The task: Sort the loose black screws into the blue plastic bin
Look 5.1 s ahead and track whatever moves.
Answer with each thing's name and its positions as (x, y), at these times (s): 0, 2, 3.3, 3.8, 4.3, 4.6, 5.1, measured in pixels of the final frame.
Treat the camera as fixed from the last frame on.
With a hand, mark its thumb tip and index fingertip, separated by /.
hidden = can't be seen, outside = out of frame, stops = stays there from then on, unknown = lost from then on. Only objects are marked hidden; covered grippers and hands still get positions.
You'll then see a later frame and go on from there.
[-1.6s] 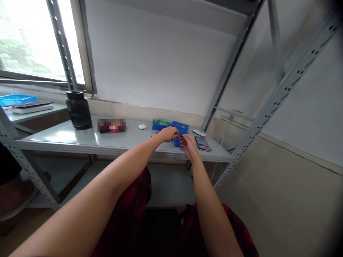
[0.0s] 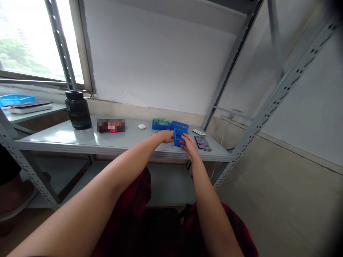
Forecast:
right hand: (182, 136)/(182, 133) (183, 137)/(181, 135) (182, 135)/(181, 133) (182, 138)/(182, 140) stops

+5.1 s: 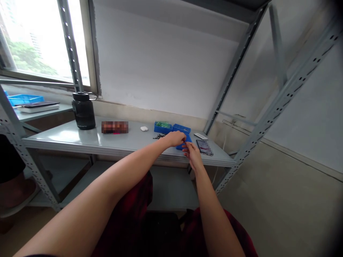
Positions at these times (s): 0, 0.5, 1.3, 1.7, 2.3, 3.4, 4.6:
left hand: (183, 142)/(184, 144) (184, 142)/(188, 141) (190, 139)/(190, 142) (184, 142)/(182, 143) stops

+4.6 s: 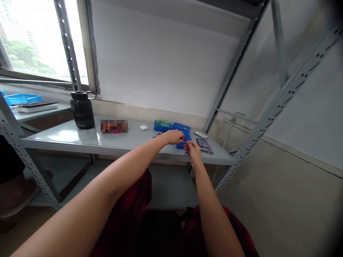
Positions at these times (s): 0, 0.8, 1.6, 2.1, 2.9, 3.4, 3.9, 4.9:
small bunch of black screws: hidden hidden hidden (166, 139) (166, 138) (179, 137) (183, 135) (183, 137)
left hand: (183, 141)/(181, 142) (176, 139)/(174, 139) (177, 137)/(175, 135) (166, 144)/(166, 142) (165, 141)/(166, 141) (178, 141)/(179, 140) (182, 140)/(185, 141) (187, 139)/(187, 141)
right hand: (186, 141)/(186, 143) (182, 146)/(182, 146) (183, 146)/(183, 147) (183, 146)/(182, 147) (182, 146)/(182, 148) (182, 145)/(182, 145) (197, 143)/(199, 142) (188, 140)/(187, 140)

